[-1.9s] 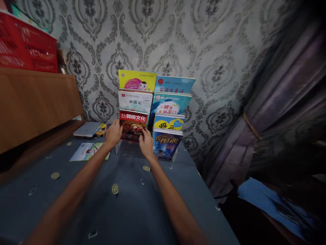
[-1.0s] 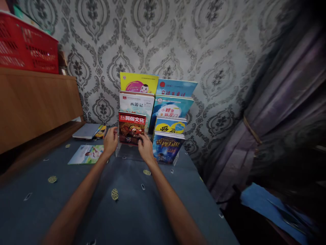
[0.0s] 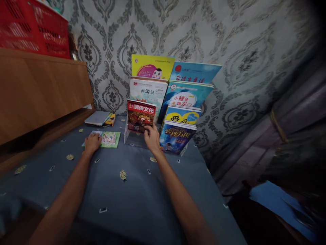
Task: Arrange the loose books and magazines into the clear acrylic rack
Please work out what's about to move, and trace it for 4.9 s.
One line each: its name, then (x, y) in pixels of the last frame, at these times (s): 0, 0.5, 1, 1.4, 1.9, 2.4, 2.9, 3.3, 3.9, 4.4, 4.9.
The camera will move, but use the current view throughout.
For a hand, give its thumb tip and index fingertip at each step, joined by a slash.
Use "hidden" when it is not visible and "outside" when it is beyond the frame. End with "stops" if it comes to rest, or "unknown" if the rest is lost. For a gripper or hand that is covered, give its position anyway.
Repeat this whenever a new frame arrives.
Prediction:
gray notebook: (97, 118) (97, 118) (97, 118) (99, 116) (98, 117) (97, 120) (101, 135) (100, 138) (104, 156) (109, 169) (114, 175)
left hand: (101, 137)/(100, 136) (102, 138)/(101, 135) (102, 129)/(100, 126) (100, 126)/(103, 121) (100, 126)/(104, 124) (98, 131)/(101, 128) (109, 145)/(107, 145) (107, 137)/(104, 133) (108, 156)/(109, 146) (113, 171)/(118, 158) (129, 180)/(130, 171)
right hand: (146, 131)/(143, 127) (138, 150)/(133, 145) (134, 159)/(128, 157) (133, 158)/(129, 157) (133, 158)/(128, 157) (133, 158)/(129, 157) (133, 158)/(128, 157) (133, 158)/(128, 157) (133, 157)/(128, 157) (130, 157)/(126, 155) (128, 159)/(124, 158)

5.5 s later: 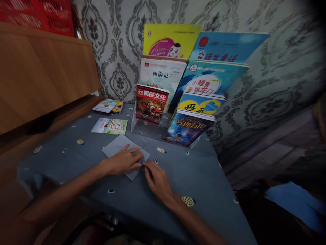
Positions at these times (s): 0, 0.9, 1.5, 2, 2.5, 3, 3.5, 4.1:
gray notebook: (126, 156) (138, 159) (142, 159) (143, 159) stops
left hand: (141, 166)/(144, 160) (146, 167)/(150, 171) (152, 156)/(154, 156) (145, 149)/(148, 144) (147, 146)/(146, 142) (143, 145)/(144, 141) stops
right hand: (147, 166)/(140, 162) (152, 187)/(147, 177) (151, 174)/(147, 169) (147, 152)/(146, 146) (149, 151)/(150, 144) (149, 151)/(151, 144) (150, 152)/(151, 145) (143, 173)/(147, 152)

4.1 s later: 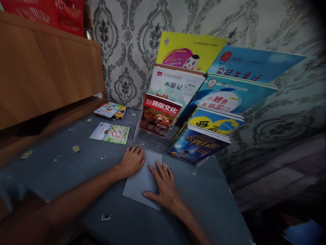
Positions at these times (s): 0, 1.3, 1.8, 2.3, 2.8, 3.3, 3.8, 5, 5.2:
gray notebook: (144, 178) (144, 173) (144, 173) (145, 177) (147, 177) (149, 178) (152, 179) (153, 182) (153, 183)
left hand: (144, 159)/(143, 154) (140, 144)/(141, 145) (139, 142)/(142, 145) (146, 147)/(147, 148) (146, 151)/(143, 143) (147, 153)/(144, 147) (146, 154)/(144, 149) (141, 157)/(143, 158) (142, 157)/(143, 158)
right hand: (143, 193)/(148, 167) (145, 191)/(148, 165) (148, 183)/(149, 163) (154, 175)/(154, 160) (159, 171)/(158, 161) (159, 171)/(159, 161) (159, 171)/(158, 162) (143, 167)/(142, 156) (147, 167)/(147, 157)

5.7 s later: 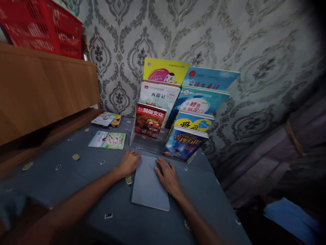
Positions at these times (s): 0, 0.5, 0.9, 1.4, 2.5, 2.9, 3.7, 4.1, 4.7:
gray notebook: (150, 181) (150, 180) (149, 179) (148, 179) (151, 179) (151, 179) (139, 177) (133, 180) (134, 181)
left hand: (138, 159)/(139, 161) (139, 159)/(139, 161) (143, 162)/(144, 162) (157, 169)/(164, 167) (164, 206)/(169, 198) (162, 201)/(169, 198) (163, 189)/(161, 178) (153, 167)/(149, 165) (139, 204)/(152, 184)
right hand: (155, 167)/(154, 161) (158, 169)/(156, 161) (164, 165)/(159, 161) (165, 164)/(160, 158) (165, 164)/(160, 159) (164, 164)/(160, 159) (167, 161)/(163, 156) (159, 166)/(155, 163) (158, 166)/(153, 163)

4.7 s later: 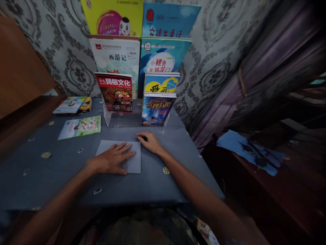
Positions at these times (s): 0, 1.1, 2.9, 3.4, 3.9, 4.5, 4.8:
gray notebook: (118, 156) (119, 143) (129, 131) (125, 142) (127, 133) (125, 132) (121, 130)
left hand: (126, 172)/(136, 153) (137, 160)/(144, 154) (112, 120)/(115, 130) (108, 125)/(122, 129) (109, 119)/(114, 127) (110, 129)/(111, 132) (105, 127)/(107, 131)
right hand: (138, 137)/(134, 135) (138, 139)/(134, 133) (142, 135)/(139, 129) (132, 149)/(126, 148) (140, 140)/(139, 143) (140, 140)/(137, 145) (136, 138)/(135, 142)

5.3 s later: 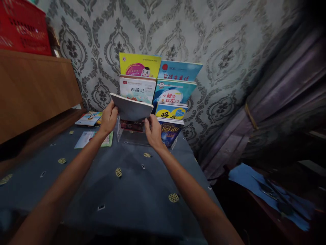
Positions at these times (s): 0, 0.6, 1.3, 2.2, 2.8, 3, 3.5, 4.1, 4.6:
gray notebook: (131, 109) (133, 113) (134, 116) stops
left hand: (117, 106)/(121, 108) (120, 112)/(121, 113) (121, 115)/(121, 114) (120, 114)/(121, 114) (106, 141)/(106, 138) (105, 142)/(106, 138) (105, 144)/(106, 139) (105, 142)/(105, 143) (112, 147)/(113, 140)
right hand: (146, 119)/(142, 118) (142, 124)/(142, 116) (141, 124)/(143, 116) (140, 126)/(142, 116) (134, 161)/(131, 153) (134, 164)/(129, 159) (135, 164)/(130, 162) stops

